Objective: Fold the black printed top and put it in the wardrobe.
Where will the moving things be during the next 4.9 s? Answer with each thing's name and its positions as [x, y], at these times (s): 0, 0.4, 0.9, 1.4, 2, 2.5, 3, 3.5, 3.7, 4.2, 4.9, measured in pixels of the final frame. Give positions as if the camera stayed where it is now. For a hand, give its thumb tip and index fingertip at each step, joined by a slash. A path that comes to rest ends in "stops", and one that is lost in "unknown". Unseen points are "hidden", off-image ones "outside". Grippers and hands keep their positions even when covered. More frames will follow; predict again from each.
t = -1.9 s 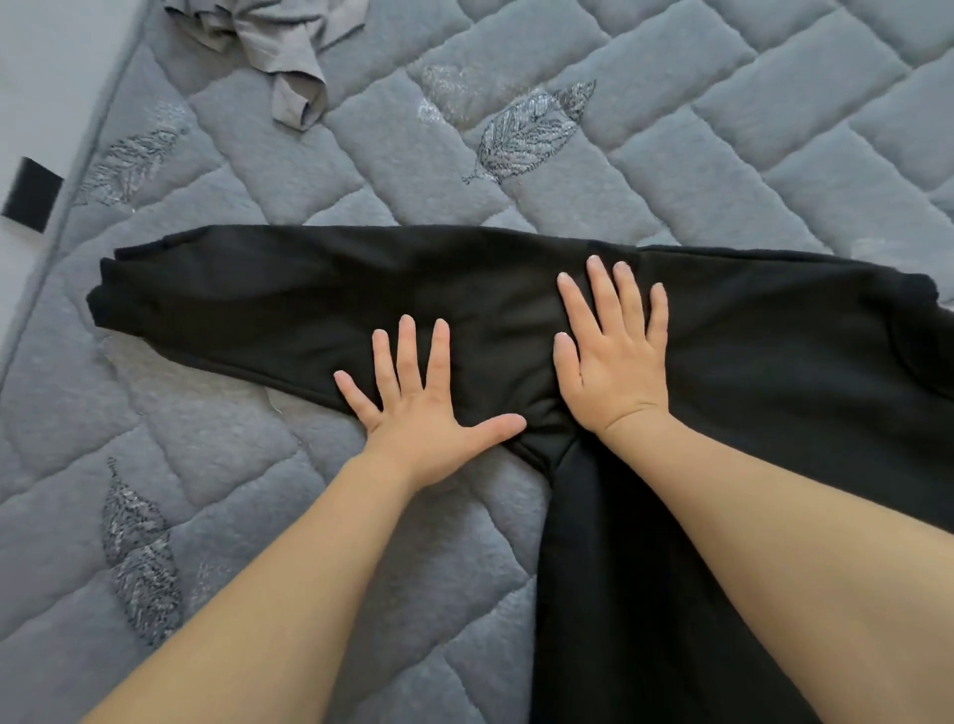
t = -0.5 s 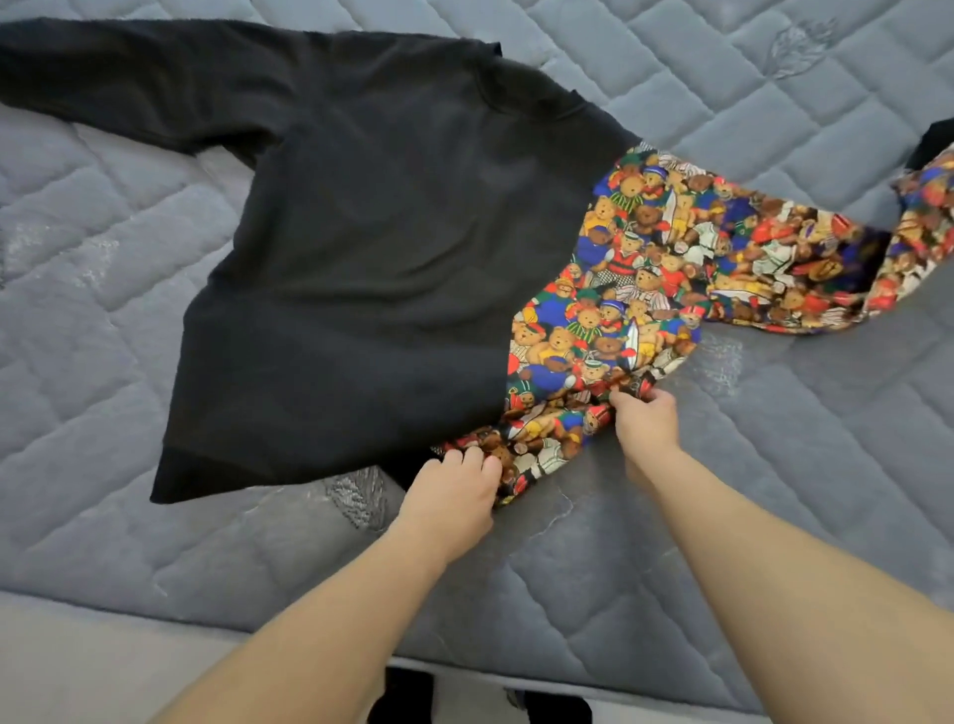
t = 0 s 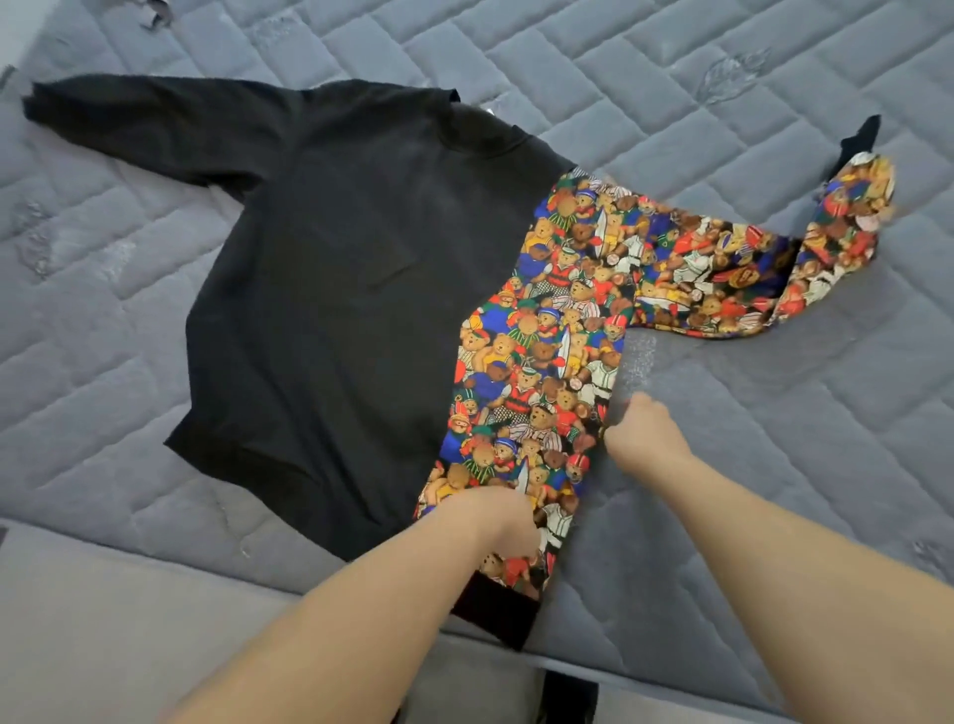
black sweatshirt with teddy bear print: [417, 321] [412, 291] [420, 259] [420, 252] [418, 254] [479, 243] [603, 228] [707, 205] [644, 221] [644, 221] [529, 198]
left hand: [525, 539]/[514, 541] [495, 330]/[502, 285] [504, 294]/[511, 208] [509, 302]/[513, 213] [507, 304]/[510, 214] [509, 288]/[507, 204] [752, 241]/[748, 226] [751, 199]/[745, 185] [792, 277]/[761, 238] [760, 274]/[712, 236] [690, 177]/[684, 178]
right hand: [616, 435]/[626, 418] [597, 302]/[612, 268] [560, 146]/[568, 171] [532, 143]/[530, 149] [543, 117]/[553, 116] [756, 250]/[773, 224] outside outside outside [872, 294]/[917, 276] [710, 273]/[747, 242]

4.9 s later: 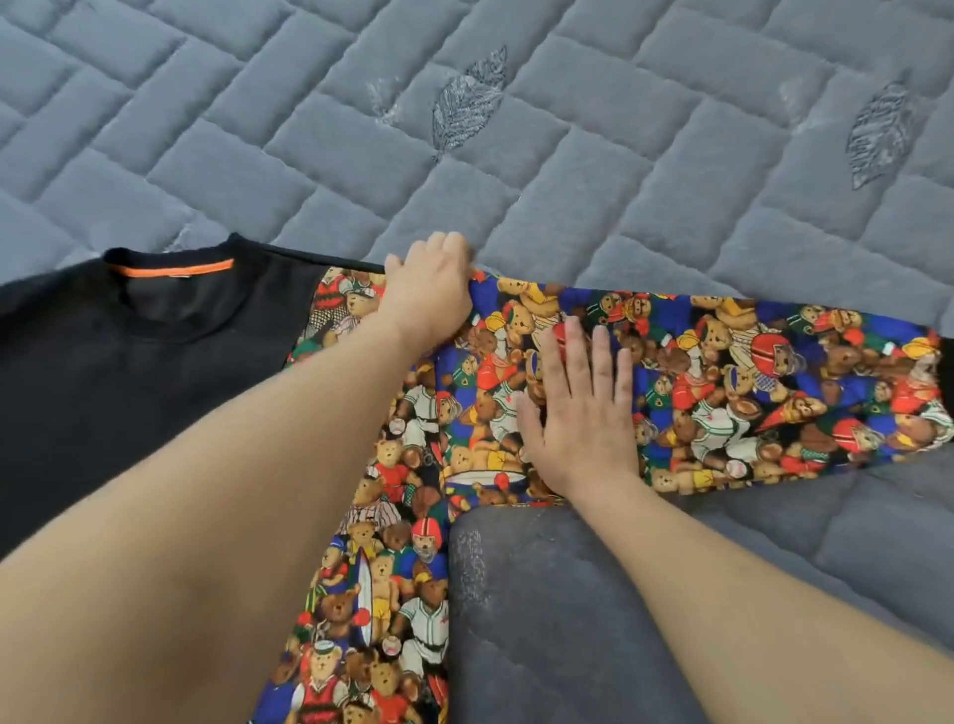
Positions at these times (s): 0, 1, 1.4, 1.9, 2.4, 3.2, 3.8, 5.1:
black sweatshirt with teddy bear print: [194, 433] [176, 522] [176, 522] [176, 522] [201, 475] [175, 543] [208, 552] [188, 567]
left hand: [455, 263]/[452, 263] [413, 409]/[394, 350] [400, 409]/[389, 345] [126, 388]/[106, 334] [119, 267]/[118, 235] [101, 344]/[111, 331] [148, 357]/[124, 315] [52, 377]/[12, 346]
right hand: [523, 393]/[557, 330] [538, 395]/[572, 331] [527, 391]/[581, 346] [252, 330]/[297, 275] [252, 242]/[278, 240] [211, 332]/[259, 301] [288, 334]/[317, 287] [193, 364]/[234, 316]

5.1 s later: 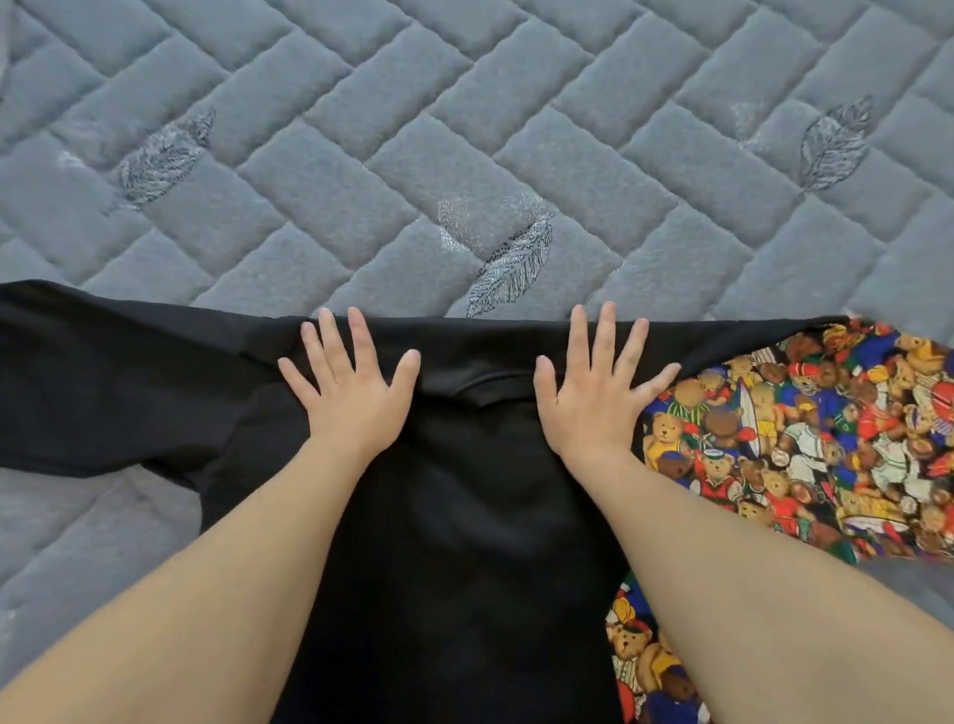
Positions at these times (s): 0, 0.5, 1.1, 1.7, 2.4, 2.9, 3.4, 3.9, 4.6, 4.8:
black sweatshirt with teddy bear print: [477, 560] [440, 544] [440, 544] [360, 523] [523, 589] [500, 581] [466, 546] [472, 565] [487, 576] [487, 576]
left hand: [410, 353]/[351, 310] [356, 351]/[324, 295] [121, 372]/[102, 328] outside [507, 486]/[533, 451] [378, 376]/[334, 326] [306, 307]/[313, 293] [322, 311]/[287, 330] [366, 418]/[355, 356] [381, 427]/[352, 365]
right hand: [549, 361]/[585, 317] [547, 358]/[582, 313] [252, 374]/[269, 315] [254, 378]/[264, 322] [615, 353]/[629, 356] [514, 402]/[519, 338] [511, 404]/[509, 341] stops

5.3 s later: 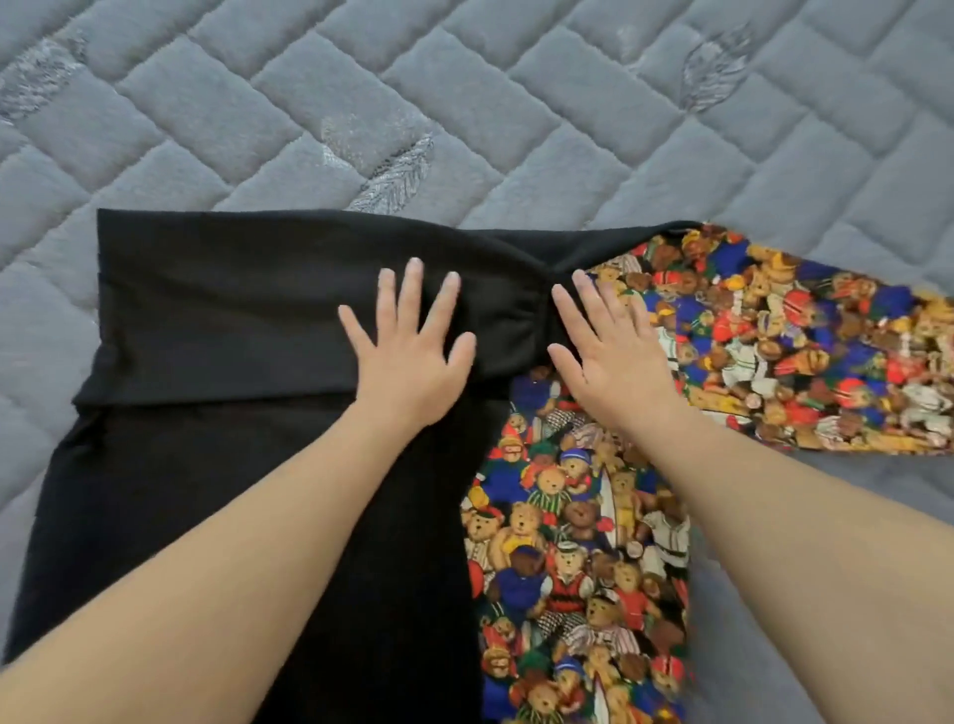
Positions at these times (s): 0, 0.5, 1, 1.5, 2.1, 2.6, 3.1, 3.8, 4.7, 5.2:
black sweatshirt with teddy bear print: [402, 500] [421, 413] [464, 418] [428, 485] [448, 469] [436, 463] [431, 469] [417, 483] [415, 470] [415, 470]
left hand: [461, 336]/[439, 276] [867, 459]/[851, 371] [812, 361]/[807, 348] [334, 324]/[349, 331] [244, 284]/[243, 283] [305, 279]/[254, 237] [311, 283]/[275, 249] [256, 284]/[228, 229] [252, 284]/[217, 234] [229, 629]/[175, 578]
right hand: [559, 342]/[566, 288] outside outside [438, 386]/[461, 299] [506, 307]/[550, 268] [444, 293]/[478, 247] [454, 299]/[480, 248] [504, 274]/[544, 233] [505, 277]/[539, 238] [552, 605]/[588, 550]

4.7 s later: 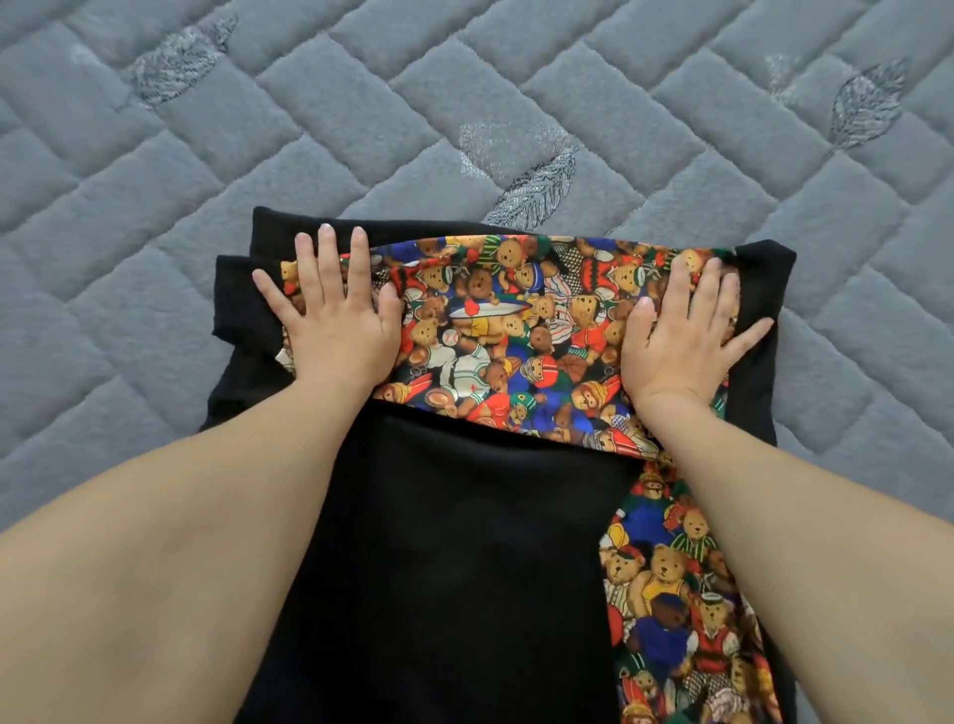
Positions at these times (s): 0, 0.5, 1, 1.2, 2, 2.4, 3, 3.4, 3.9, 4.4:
black sweatshirt with teddy bear print: [499, 485] [499, 485] [477, 482] [494, 494] [476, 500] [500, 484] [520, 412] [506, 421] [509, 413] [521, 402]
left hand: [384, 290]/[354, 235] [347, 658]/[287, 595] outside outside outside [212, 593]/[220, 588] [252, 226]/[242, 221] [344, 248]/[320, 243] [348, 256]/[322, 241] [278, 312]/[208, 280]
right hand: [648, 304]/[684, 265] [689, 664]/[727, 606] outside outside outside [825, 594]/[824, 581] [819, 257]/[838, 264] [597, 287]/[616, 255] [594, 290]/[613, 255] [527, 248]/[534, 241]

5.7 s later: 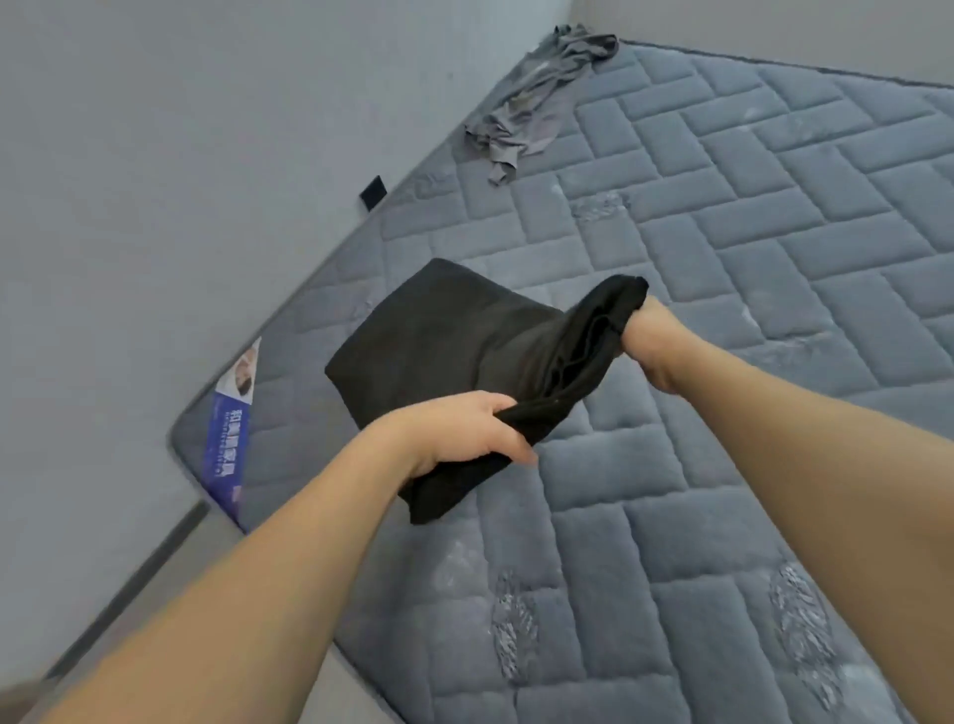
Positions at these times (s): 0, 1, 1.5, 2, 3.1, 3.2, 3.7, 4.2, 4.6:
black sweatshirt with teddy bear print: [470, 366] [586, 502] [585, 501] [425, 508] hidden hidden hidden hidden hidden
left hand: [535, 463]/[522, 452] [510, 446]/[496, 457] [514, 433]/[507, 455] [370, 455]/[362, 488] unknown
right hand: [609, 318]/[594, 323] [595, 385]/[602, 399] [576, 382]/[593, 366] [434, 408]/[437, 369] unknown

